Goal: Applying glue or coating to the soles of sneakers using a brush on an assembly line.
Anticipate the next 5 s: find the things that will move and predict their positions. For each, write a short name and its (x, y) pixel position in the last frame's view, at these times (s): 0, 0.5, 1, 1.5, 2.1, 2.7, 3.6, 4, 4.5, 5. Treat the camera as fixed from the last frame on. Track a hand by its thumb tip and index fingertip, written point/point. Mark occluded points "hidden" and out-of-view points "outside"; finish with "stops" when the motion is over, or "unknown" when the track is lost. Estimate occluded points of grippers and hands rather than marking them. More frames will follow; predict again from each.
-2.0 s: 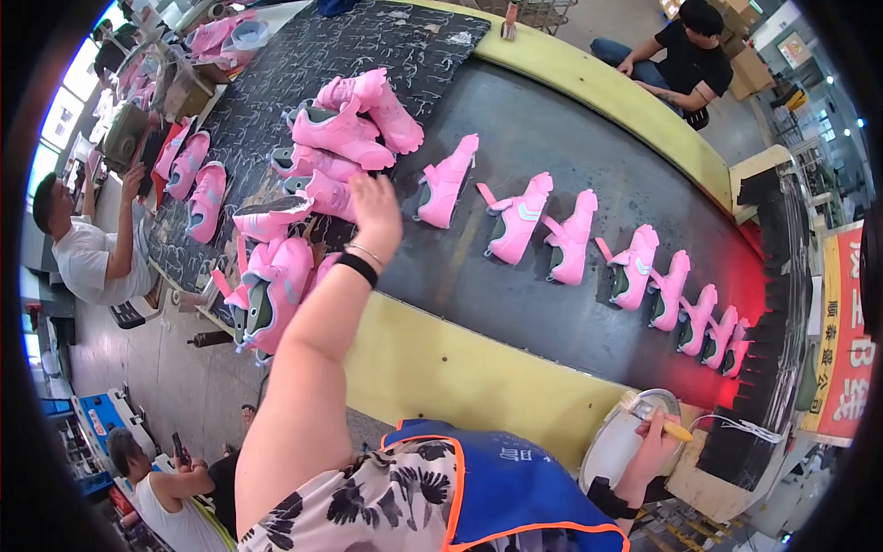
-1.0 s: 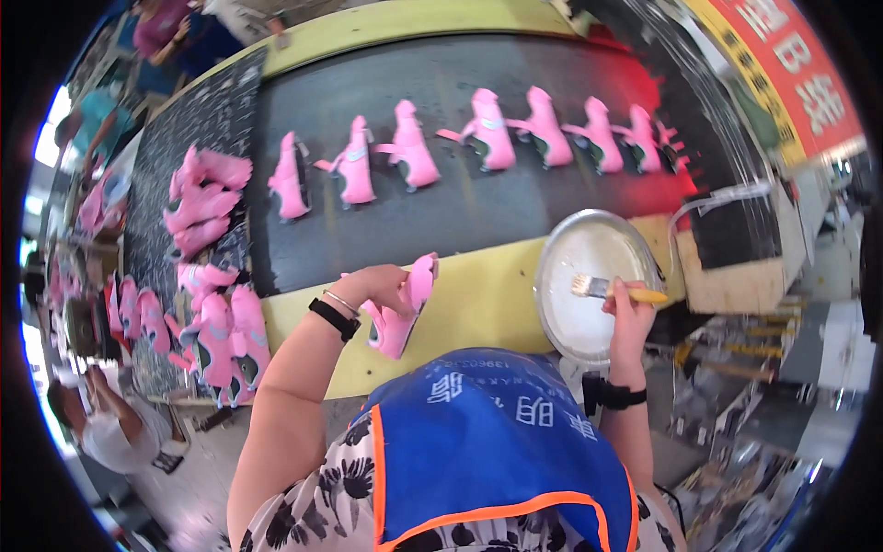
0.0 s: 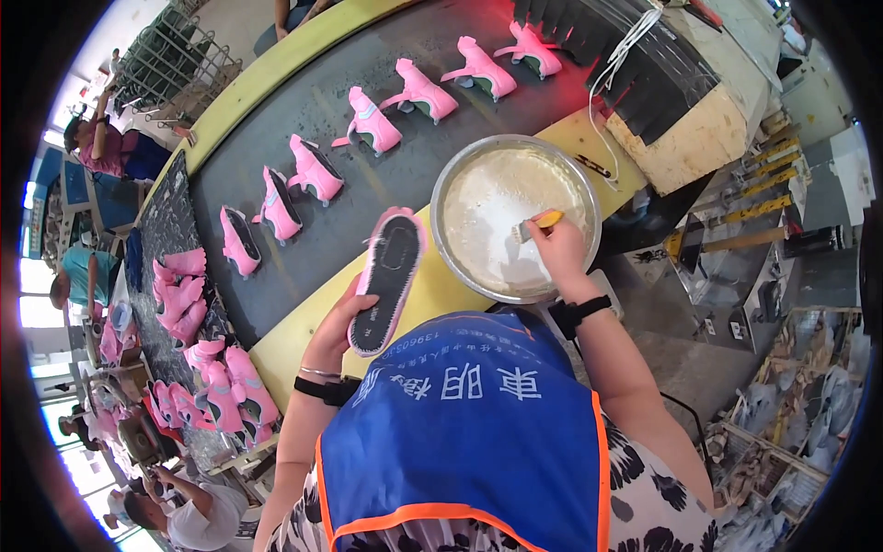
yellow-handled glue brush: (535, 224) (554, 215) (533, 238) (530, 221) (515, 215) (519, 194) (490, 235) (507, 193) (464, 195) (445, 215)
pink sneaker: (386, 282) (432, 272) (448, 275) (438, 278) (434, 272) (433, 263) (426, 250) (426, 256) (399, 271) (291, 324)
left hand: (373, 297)/(381, 269) (417, 272)/(440, 257) (428, 270)/(450, 278) (416, 277)/(445, 268) (411, 285)/(429, 252) (413, 282)/(418, 234) (411, 273)/(407, 228) (406, 282)/(408, 237) (385, 294)/(386, 249) (292, 329)/(302, 320)
right hand: (529, 221)/(536, 221) (541, 214)/(548, 209) (519, 242)/(518, 230) (520, 225)/(523, 217) (502, 209)/(513, 216) (507, 191)/(519, 200) (473, 231)/(488, 238) (496, 189)/(508, 194) (452, 192)/(463, 197) (432, 214)/(442, 220)

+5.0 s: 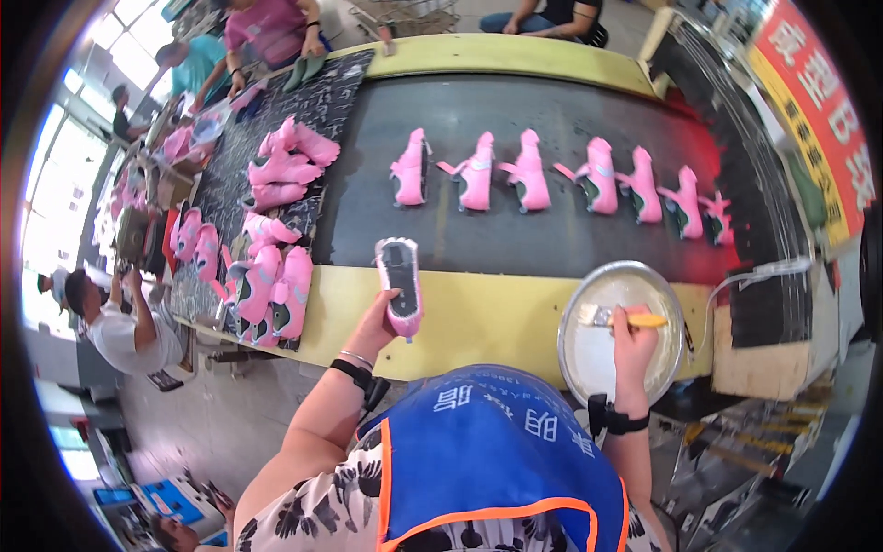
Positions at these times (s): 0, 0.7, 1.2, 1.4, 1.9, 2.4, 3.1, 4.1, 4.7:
yellow-handled glue brush: (624, 319) (590, 308) (555, 272) (561, 277) (595, 300) (594, 299) (479, 220) (484, 241) (538, 268)
pink sneaker: (400, 286) (357, 175) (360, 183) (360, 183) (360, 183) (366, 183) (403, 207) (397, 209) (382, 177)
pink sneaker: (291, 290) (291, 290) (293, 274) (296, 287) (403, 305) (395, 301) stops
left hand: (395, 289)/(405, 286) (369, 197)/(358, 178) (294, 279)/(288, 278) (305, 277)/(299, 273) (423, 293)/(405, 287) (381, 194)/(352, 203) (374, 236)/(359, 201) (391, 253)/(390, 217) (396, 194)/(371, 200)
right hand: (615, 310)/(618, 320) (583, 300)/(587, 307) (549, 268)/(553, 272) (555, 273)/(560, 276) (585, 293)/(590, 298) (587, 292)/(590, 298) (480, 223)/(463, 177) (481, 245)/(457, 213) (538, 265)/(548, 218)

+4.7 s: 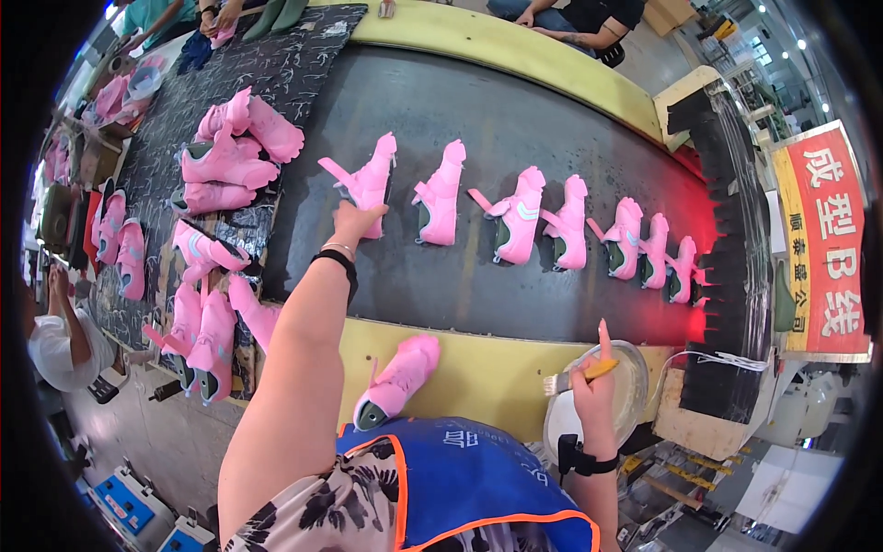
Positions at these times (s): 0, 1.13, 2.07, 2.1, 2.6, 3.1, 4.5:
yellow-handled glue brush: (579, 375) (488, 316) (604, 428) (600, 428) (586, 414) (627, 441) (631, 442)
pink sneaker: (370, 184) (398, 194) stops
pink sneaker: (397, 381) (397, 381) (417, 368) (418, 368) (480, 383) (560, 445) (588, 461)
left hand: (385, 209)/(347, 206) (357, 331)/(343, 300) (402, 383)/(377, 334) (404, 387)/(386, 335) (460, 393)/(465, 359) (556, 429)/(551, 425) (583, 460)/(576, 428)
right hand: (577, 369)/(600, 322) (509, 318)/(473, 291) (609, 423)/(615, 406) (601, 422)/(605, 409) (583, 413)/(585, 414) (622, 440)/(626, 437) (631, 437)/(631, 440)

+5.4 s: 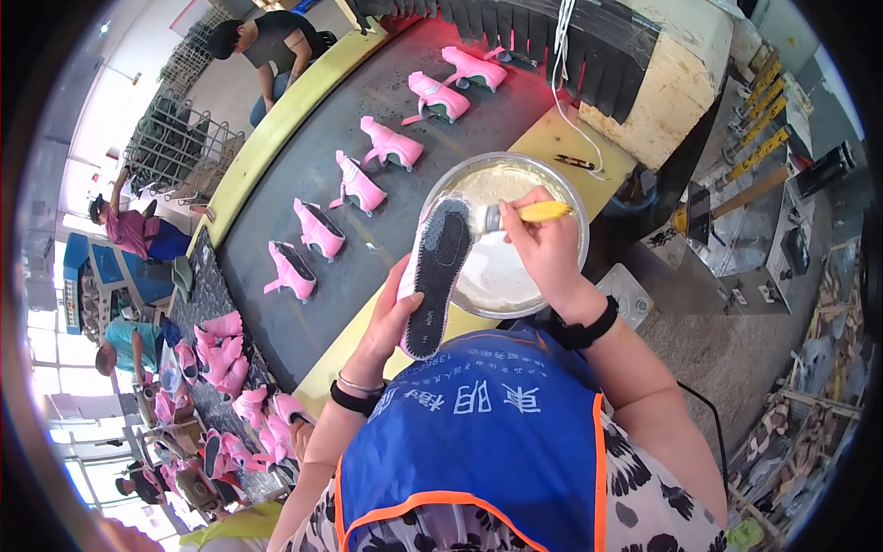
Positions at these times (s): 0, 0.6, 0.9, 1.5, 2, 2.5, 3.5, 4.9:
yellow-handled glue brush: (521, 214) (502, 205) (502, 217) (479, 216) (451, 215) (404, 240) (405, 224) (407, 248)
pink sneaker: (436, 276) (436, 283) (432, 285) (397, 297) (392, 296) (331, 321) (283, 294) (283, 294)
pink sneaker: (246, 404) (246, 404) (246, 404) (246, 404) (246, 404) (246, 404) (248, 421) (278, 406)
left hand: (418, 296)/(419, 255) (419, 307)/(413, 259) (414, 309)/(410, 262) (363, 301)/(411, 301) (384, 328)/(368, 280) (322, 334)/(332, 325) (290, 377)/(285, 384) (314, 408)/(307, 424)
right hand: (501, 217)/(514, 226) (480, 207)/(497, 217) (482, 217)/(499, 225) (457, 212)/(469, 217) (435, 212)/(446, 217) (395, 235)/(404, 238) (397, 217)/(407, 227) (399, 237)/(410, 244)

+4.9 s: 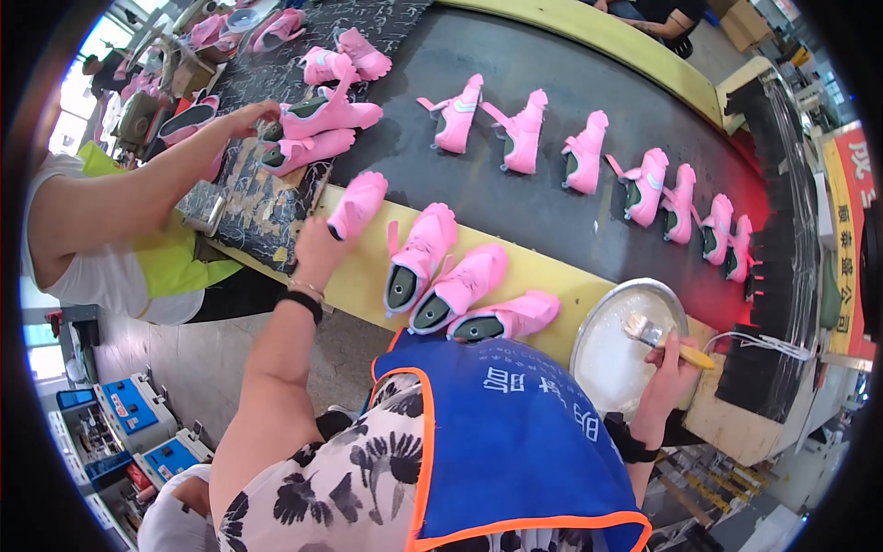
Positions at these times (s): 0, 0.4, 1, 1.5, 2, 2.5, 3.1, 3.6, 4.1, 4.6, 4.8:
yellow-handled glue brush: (668, 342) (671, 354) (674, 398) (665, 392) (626, 351) (649, 370) (647, 379) (653, 375) (659, 374) (649, 372) (639, 380)
pink sneaker: (508, 317) (508, 317) (521, 296) (515, 291) (515, 281) (572, 337) (584, 361) (582, 360) (584, 356) (588, 341) (587, 335)
pink sneaker: (355, 208) (399, 238) (388, 230) stops
left hand: (358, 234)/(327, 231) (438, 294)/(425, 278) (513, 317)/(505, 283) (501, 312)/(481, 268) (506, 304)/(507, 277) (561, 334)/(569, 309) (580, 353)/(584, 344) (572, 354)/(577, 342) (566, 360)/(580, 328) (560, 350)/(588, 303) (564, 346)/(585, 298)
right hand: (676, 332)/(671, 344) (677, 345)/(672, 355) (682, 390)/(675, 399) (669, 383)/(663, 391) (622, 347)/(627, 350) (642, 361)/(648, 360) (639, 378)/(647, 375) (646, 368)/(651, 368) (657, 363)/(653, 373) (648, 358)/(644, 370) (636, 364)/(633, 377)

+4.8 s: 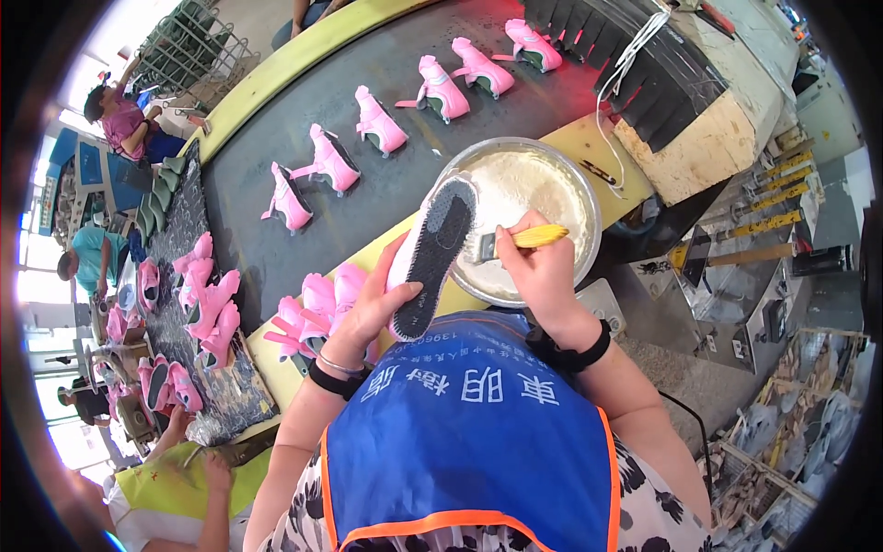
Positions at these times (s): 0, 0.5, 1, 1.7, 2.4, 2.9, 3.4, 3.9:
yellow-handled glue brush: (519, 240) (530, 173) (505, 199) (537, 180) (506, 207) (457, 195) (513, 211) (515, 226)
pink sneaker: (433, 259) (440, 260) (428, 264) (311, 256) (266, 222) stops
pink sneaker: (212, 304) (212, 304) (212, 304) (212, 304) (212, 304) (212, 302) (306, 252) (393, 255)
left hand: (420, 288)/(414, 234) (421, 293)/(421, 236) (407, 297)/(412, 239) (297, 279)/(323, 259) (283, 237)/(260, 226) (225, 302)/(215, 288) (324, 254)/(307, 243) (417, 294)/(379, 255)
right hand: (496, 233)/(510, 244) (509, 168)/(523, 186) (493, 194)/(508, 205) (530, 172)/(538, 184) (504, 190)/(511, 205) (451, 186)/(460, 195) (506, 202)/(513, 212) (506, 228)/(518, 225)

